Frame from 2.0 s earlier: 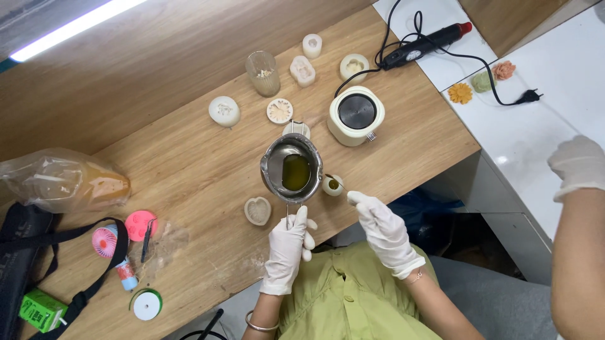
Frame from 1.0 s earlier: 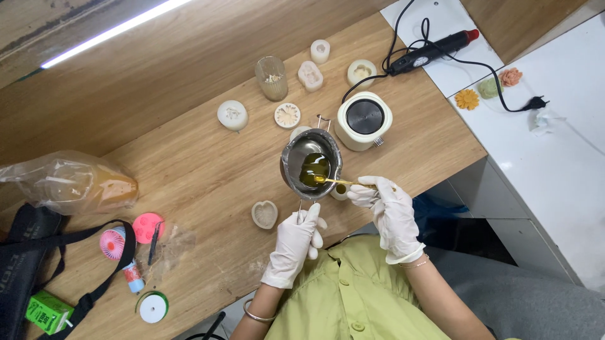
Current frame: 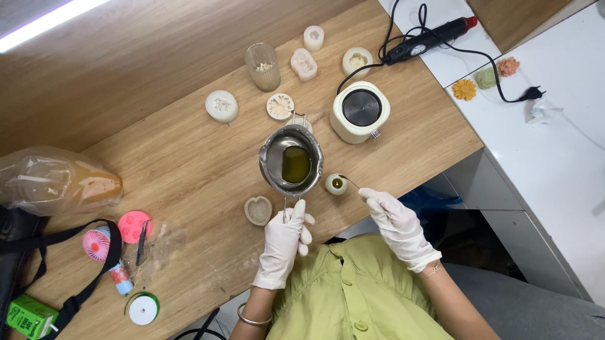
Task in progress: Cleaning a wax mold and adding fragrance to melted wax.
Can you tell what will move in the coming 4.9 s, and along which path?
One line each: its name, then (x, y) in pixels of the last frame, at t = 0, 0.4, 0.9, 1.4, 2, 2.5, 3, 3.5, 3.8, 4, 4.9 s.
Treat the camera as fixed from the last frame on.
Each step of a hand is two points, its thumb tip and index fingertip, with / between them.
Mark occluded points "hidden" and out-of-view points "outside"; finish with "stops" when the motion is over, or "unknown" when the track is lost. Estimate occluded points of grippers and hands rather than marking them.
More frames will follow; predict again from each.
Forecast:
steel melting pot: (290, 161) (312, 155) (316, 159) (293, 162) (278, 160) (301, 158) (317, 156) (294, 159) (280, 156) (284, 156) (312, 159)
small gold spoon: (358, 187) (348, 175) (343, 178) (356, 179) (351, 187) (347, 179) (348, 176) (361, 178) (362, 181) (356, 185) (340, 180)
left hand: (300, 202)/(309, 222) (317, 201)/(324, 221) (322, 205)/(325, 224) (303, 204)/(309, 223) (289, 201)/(297, 220) (308, 202)/(315, 224) (319, 201)/(322, 222) (301, 199)/(309, 220) (291, 197)/(300, 216) (292, 197)/(301, 217) (318, 206)/(321, 226)
right hand: (370, 201)/(365, 192) (377, 175)/(359, 174) (374, 174)/(356, 176) (392, 177)/(374, 178) (365, 199)/(359, 190) (375, 184)/(360, 179) (376, 174)/(359, 174) (393, 179)/(375, 178) (385, 187)/(373, 184) (368, 197)/(363, 188) (371, 177)/(354, 177)

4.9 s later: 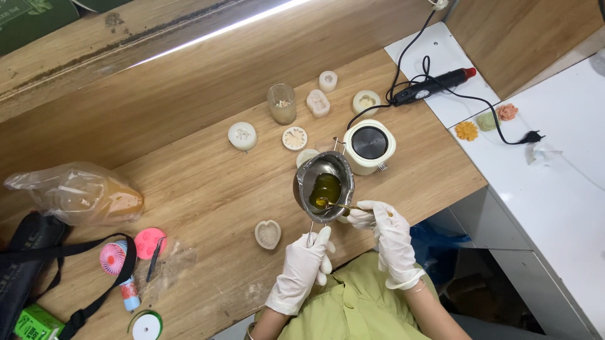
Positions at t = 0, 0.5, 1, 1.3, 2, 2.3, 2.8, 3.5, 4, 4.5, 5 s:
steel melting pot: (323, 187) (306, 185) (283, 185) (293, 181) (321, 182) (309, 185) (289, 191) (315, 196) (312, 190) (303, 174) (290, 173)
small gold spoon: (349, 208) (361, 204) (360, 209) (352, 204) (349, 203) (359, 204) (365, 212) (351, 218) (341, 212) (363, 207) (364, 206)
left hand: (328, 231)/(330, 251) (314, 227)/(320, 247) (294, 223)/(303, 243) (302, 222)/(310, 242) (325, 226)/(328, 246) (317, 227)/(322, 247) (301, 231)/(308, 249) (324, 241)/(330, 262) (315, 235)/(317, 256) (306, 216)/(310, 235) (299, 213)/(307, 232)
right hand: (378, 205)/(361, 205) (396, 204)/(377, 204) (379, 215)/(369, 212) (367, 224)/(362, 214) (382, 200)/(364, 200) (394, 202)/(375, 202) (386, 217)/(374, 214) (379, 220)/(362, 217) (371, 212)/(354, 212) (400, 211)/(381, 210) (380, 215)/(372, 211)

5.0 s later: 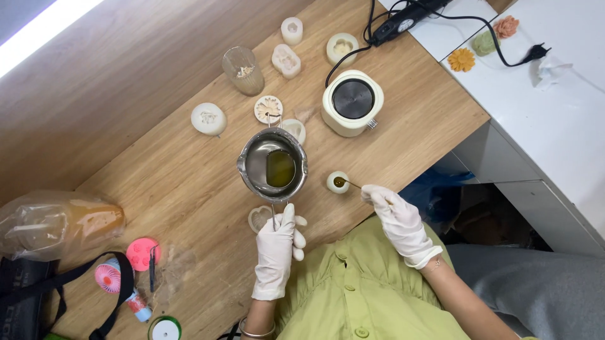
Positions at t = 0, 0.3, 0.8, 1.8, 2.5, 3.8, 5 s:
steel melting pot: (272, 164) (281, 167) (300, 167) (271, 175) (300, 172) (279, 176) (279, 191)
small gold spoon: (359, 187) (349, 187) (336, 186) (362, 189) (336, 191) (352, 196) (308, 215)
left hand: (288, 208)/(301, 224) (296, 210)/(308, 228) (313, 214)/(323, 233) (289, 217)/(301, 233) (312, 220)/(320, 238) (293, 218)/(304, 234) (285, 240)/(291, 257)
right hand: (376, 196)/(369, 190) (371, 206)/(362, 195) (362, 179)/(346, 181) (385, 196)/(373, 192) (366, 186)/(349, 187) (371, 215)/(364, 204) (338, 221)/(325, 215)

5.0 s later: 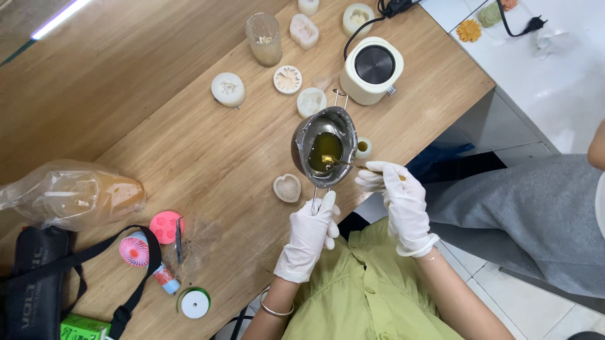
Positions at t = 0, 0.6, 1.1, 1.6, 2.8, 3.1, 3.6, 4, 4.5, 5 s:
steel melting pot: (324, 147) (329, 144) (339, 134) (349, 125) (358, 123) (356, 122) (332, 128) (311, 131) (336, 124) (348, 122)
small gold spoon: (358, 166) (355, 169) (368, 157) (381, 147) (386, 144) (385, 144) (393, 144) (389, 148) (379, 142) (380, 142)
left hand: (334, 193)/(338, 212) (337, 194)/(341, 214) (352, 184)/(357, 202) (361, 175)/(365, 193) (369, 172)/(372, 192) (368, 171)/(371, 191) (346, 172)/(352, 190) (327, 174)/(336, 190) (350, 170)/(356, 188) (360, 169)/(364, 187)
right hand: (392, 167)/(374, 166) (391, 168)/(370, 168) (401, 153)/(382, 154) (422, 142)/(398, 144) (418, 140)/(399, 142) (421, 139)/(399, 142) (434, 142)/(412, 144) (413, 156)/(402, 152) (413, 139)/(393, 140) (414, 135)/(394, 139)

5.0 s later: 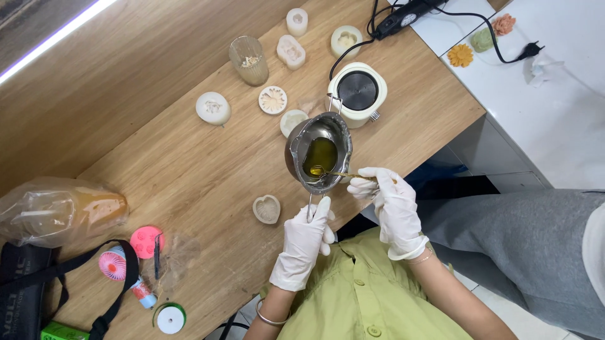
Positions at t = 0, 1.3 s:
steel melting pot: (319, 153) (301, 149)
left hand: (327, 202)/(332, 219) (313, 195)/(320, 211)

